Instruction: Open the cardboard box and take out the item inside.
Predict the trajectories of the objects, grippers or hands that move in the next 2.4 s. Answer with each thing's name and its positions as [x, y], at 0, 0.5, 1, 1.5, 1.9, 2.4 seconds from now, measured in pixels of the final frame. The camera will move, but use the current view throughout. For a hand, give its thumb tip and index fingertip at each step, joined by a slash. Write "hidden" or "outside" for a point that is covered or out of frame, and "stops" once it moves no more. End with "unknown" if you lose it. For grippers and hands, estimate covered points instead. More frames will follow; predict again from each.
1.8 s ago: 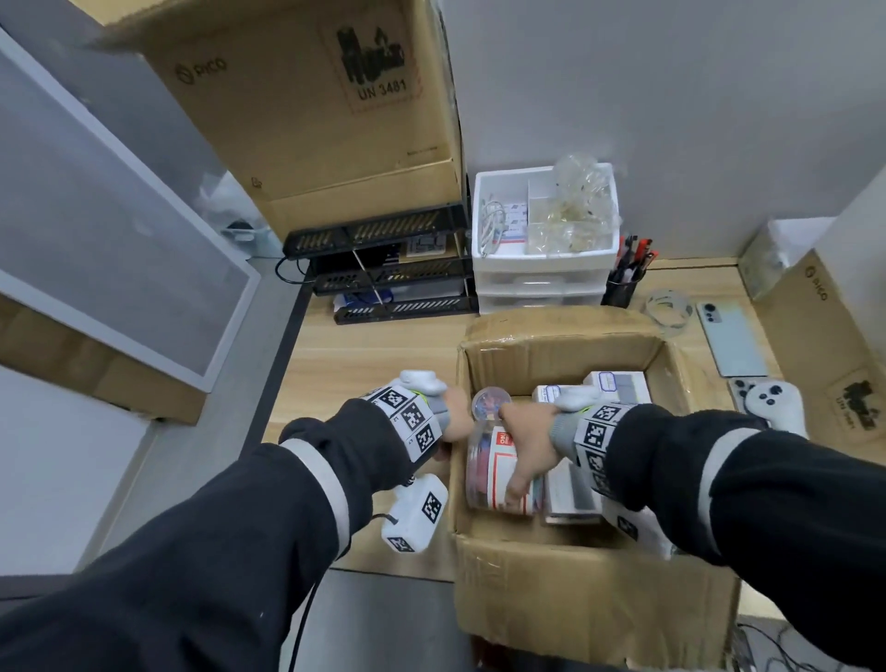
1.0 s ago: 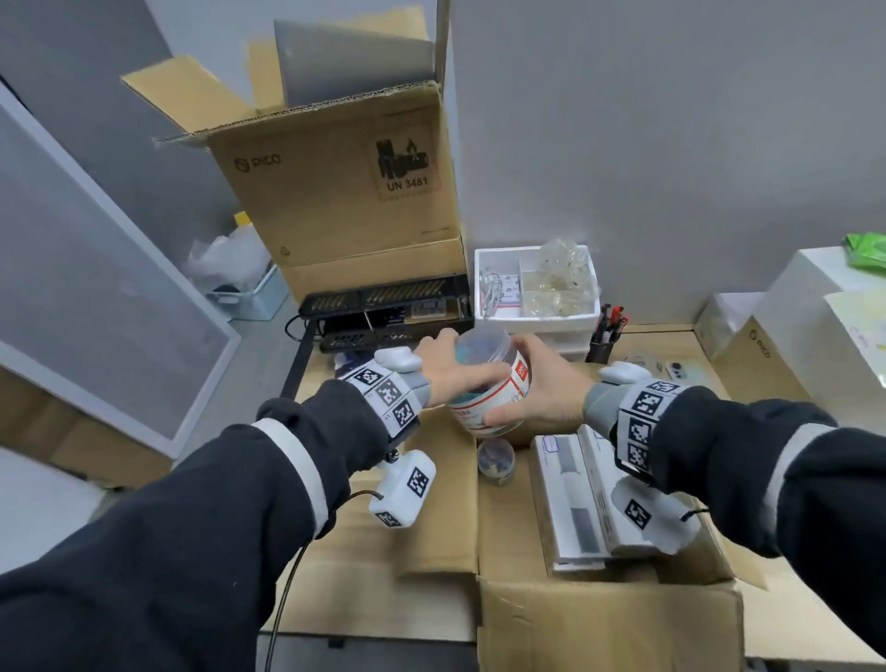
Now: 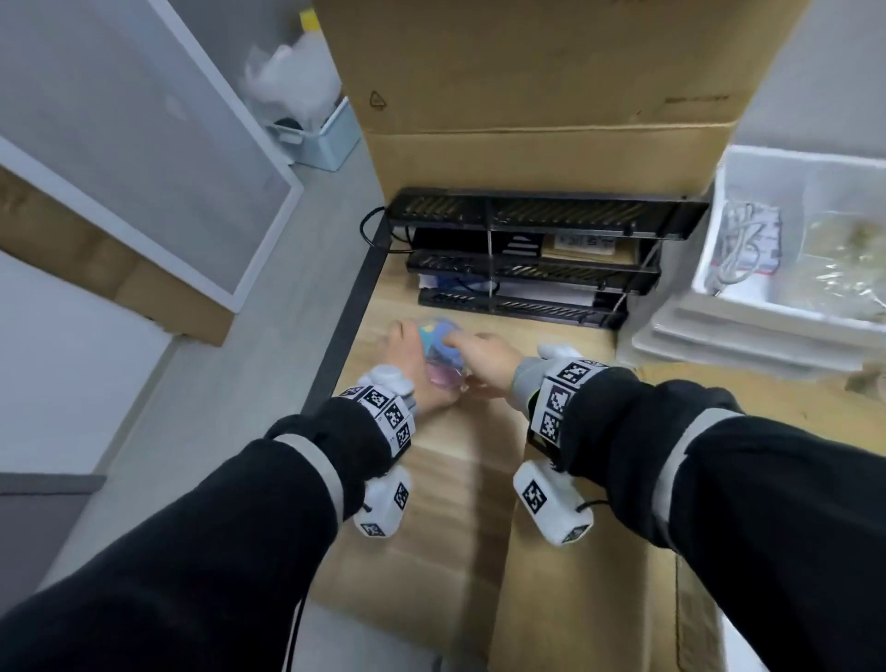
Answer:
large clear tub of colorful clips: [442, 355] [431, 317] stops
small clear round container: [652, 503] [652, 503] [652, 503] [646, 496] [640, 505] [705, 385]
left hand: [459, 383]/[420, 340] [455, 352]/[417, 303] [599, 364]/[596, 359] [668, 470]/[681, 454] [674, 476]/[676, 453] [700, 419]/[686, 362]
right hand: [442, 338]/[453, 352] [441, 312]/[450, 313] [608, 343]/[623, 378] [661, 540]/[667, 491] [632, 535]/[658, 498] [709, 394]/[699, 360]

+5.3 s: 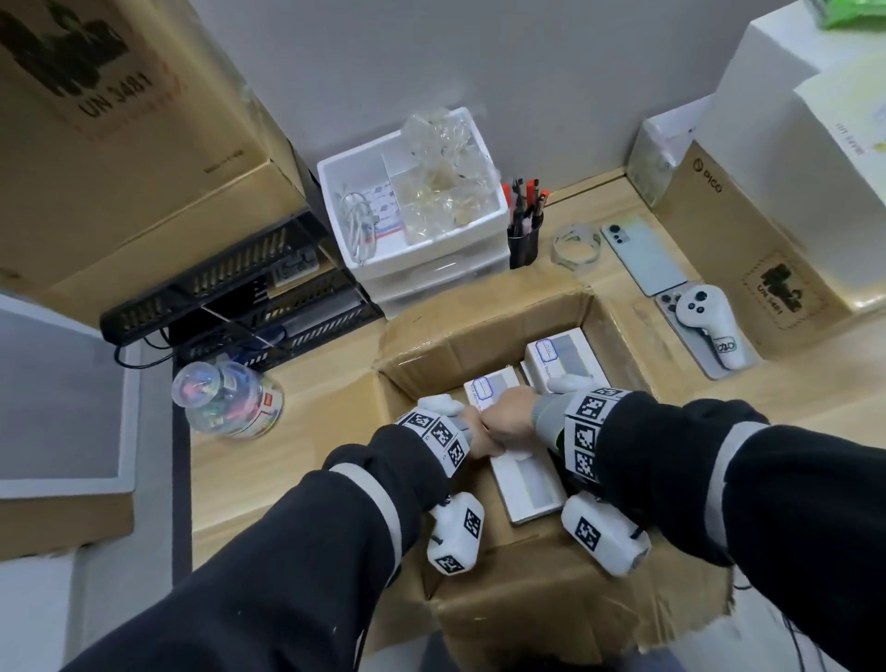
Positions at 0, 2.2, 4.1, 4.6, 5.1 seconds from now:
stack of long white boxes: [514, 446] [498, 437] [331, 357] [328, 354] [320, 350]
left hand: [497, 446]/[472, 437] [463, 423]/[455, 425] [299, 369]/[293, 382] unknown
right hand: [489, 436]/[502, 439] [468, 443]/[479, 435] unknown

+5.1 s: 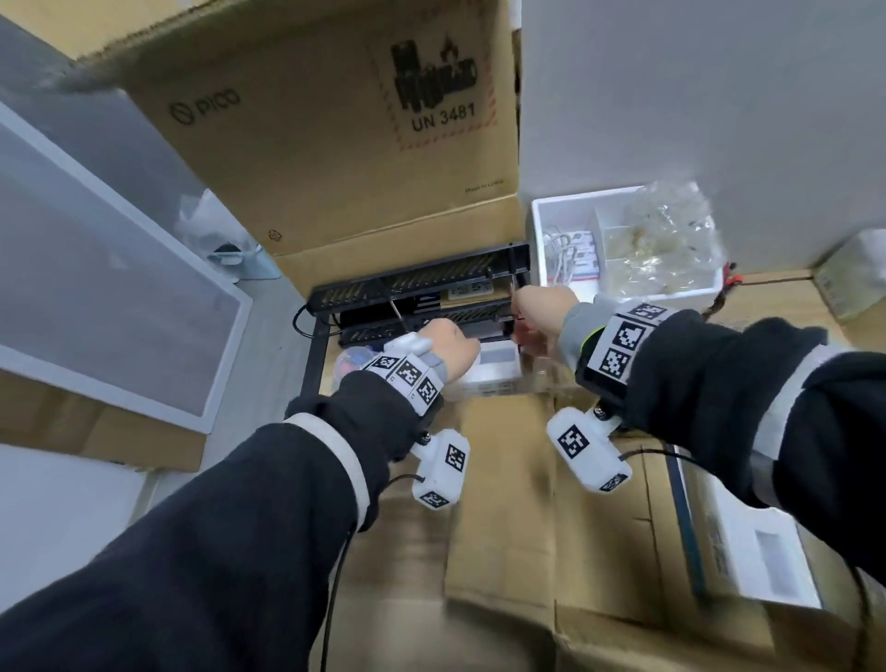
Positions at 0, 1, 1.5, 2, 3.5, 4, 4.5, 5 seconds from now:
stack of white and blue boxes: [748, 538] [820, 506] [824, 501] [805, 507] [783, 498] [811, 453] [586, 320] [453, 364]
left hand: [472, 344]/[466, 360] [713, 512]/[687, 520] [756, 497]/[728, 504] [751, 503]/[721, 507] [802, 488]/[769, 495] [840, 414]/[756, 413] [570, 267]/[569, 293] [448, 341]/[465, 355]
right hand: [516, 313]/[512, 313] [814, 446]/[820, 451] [804, 472]/[818, 481] [767, 464]/[781, 465] [764, 426]/[757, 467] [782, 379]/[752, 420] [599, 283]/[571, 337] [489, 341]/[485, 367]

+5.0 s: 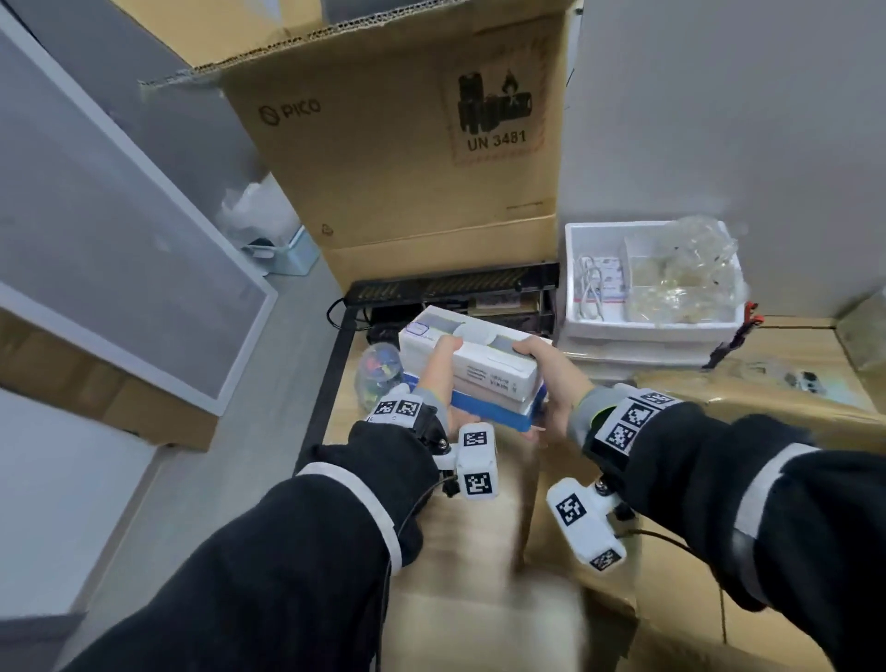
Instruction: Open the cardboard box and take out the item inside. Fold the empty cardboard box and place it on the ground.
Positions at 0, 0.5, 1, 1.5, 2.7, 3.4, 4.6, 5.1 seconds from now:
stack of white and blue boxes: [473, 366] [481, 390] [491, 406] [483, 408] [485, 385] [478, 364] stops
brown SF cardboard box: [720, 540] [720, 540] [720, 540] [720, 540] [720, 540] [720, 540] [707, 566] [711, 586]
left hand: [471, 345]/[484, 360] [470, 369]/[479, 390] [462, 386]/[445, 411] [455, 407]/[445, 425] [464, 374]/[436, 363] [608, 391]/[596, 387] [616, 429]/[600, 432] [653, 424]/[630, 428]
right hand: [510, 348]/[503, 373] [523, 381]/[518, 395] [528, 392]/[526, 401] [512, 391]/[516, 401] [517, 369]/[522, 380] [656, 348]/[654, 366] [752, 451]/[751, 461] [690, 509]/[684, 519]

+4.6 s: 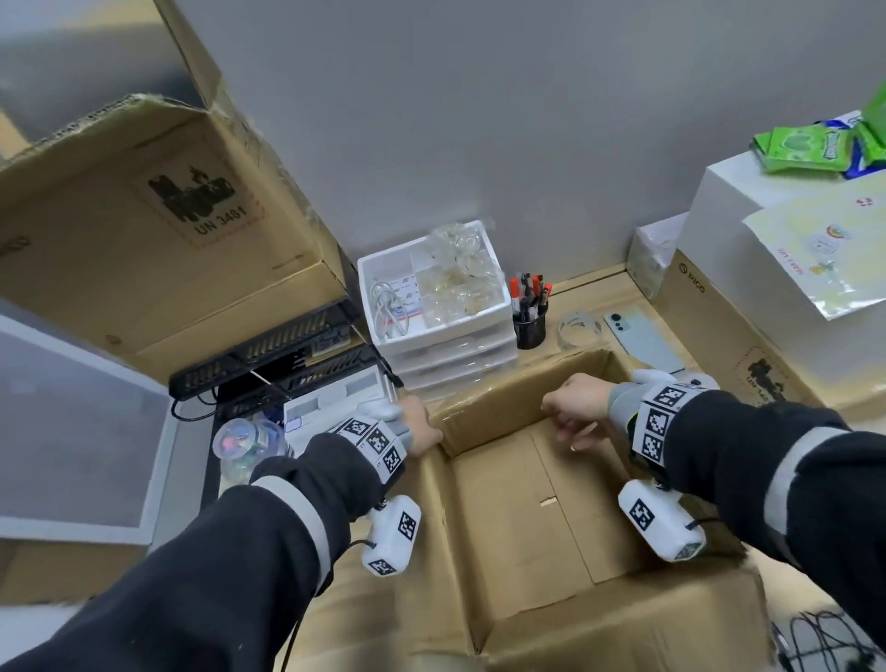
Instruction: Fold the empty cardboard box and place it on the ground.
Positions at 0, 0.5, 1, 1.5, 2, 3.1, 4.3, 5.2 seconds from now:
brown SF cardboard box: [568, 513] [582, 528] [567, 490] [542, 472] [540, 470] [566, 457] [571, 442] [560, 446]
left hand: [437, 427]/[423, 435] [450, 414]/[432, 425] [423, 383]/[389, 394] [389, 365]/[357, 371] [372, 380]/[345, 380] [370, 364]/[367, 377] [358, 387]/[363, 382] [394, 398]/[400, 340]
right hand: [545, 405]/[553, 413] [523, 472]/[525, 482] [497, 461]/[497, 464] [524, 429]/[533, 431] [484, 391]/[496, 399] [449, 333]/[467, 330] [514, 366]/[485, 330] [491, 367]/[477, 316]

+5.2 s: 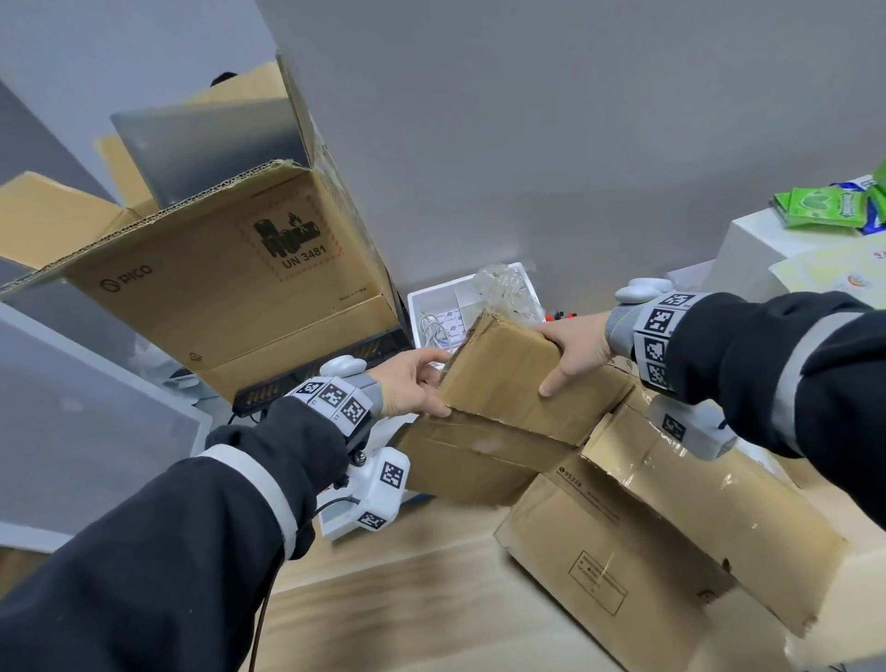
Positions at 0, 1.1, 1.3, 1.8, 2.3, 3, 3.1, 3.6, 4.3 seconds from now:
brown SF cardboard box: [595, 478] [598, 495] [599, 494] [601, 518] [595, 522] [608, 472] [602, 466] [599, 466] [596, 508]
left hand: [449, 418]/[451, 367] [485, 394]/[487, 360] [487, 390]/[490, 361] [484, 394]/[486, 379] [477, 405]/[459, 347] [496, 394]/[501, 369] [520, 373]/[513, 362] [501, 344]/[494, 345] [598, 400]/[572, 387]
right hand: [539, 393]/[523, 347] [497, 410]/[486, 357] [492, 409]/[482, 363] [483, 341]/[485, 394] [467, 346]/[473, 374] [522, 296]/[566, 292] [528, 299]/[572, 291] [577, 273]/[579, 287] [605, 338]/[597, 343]

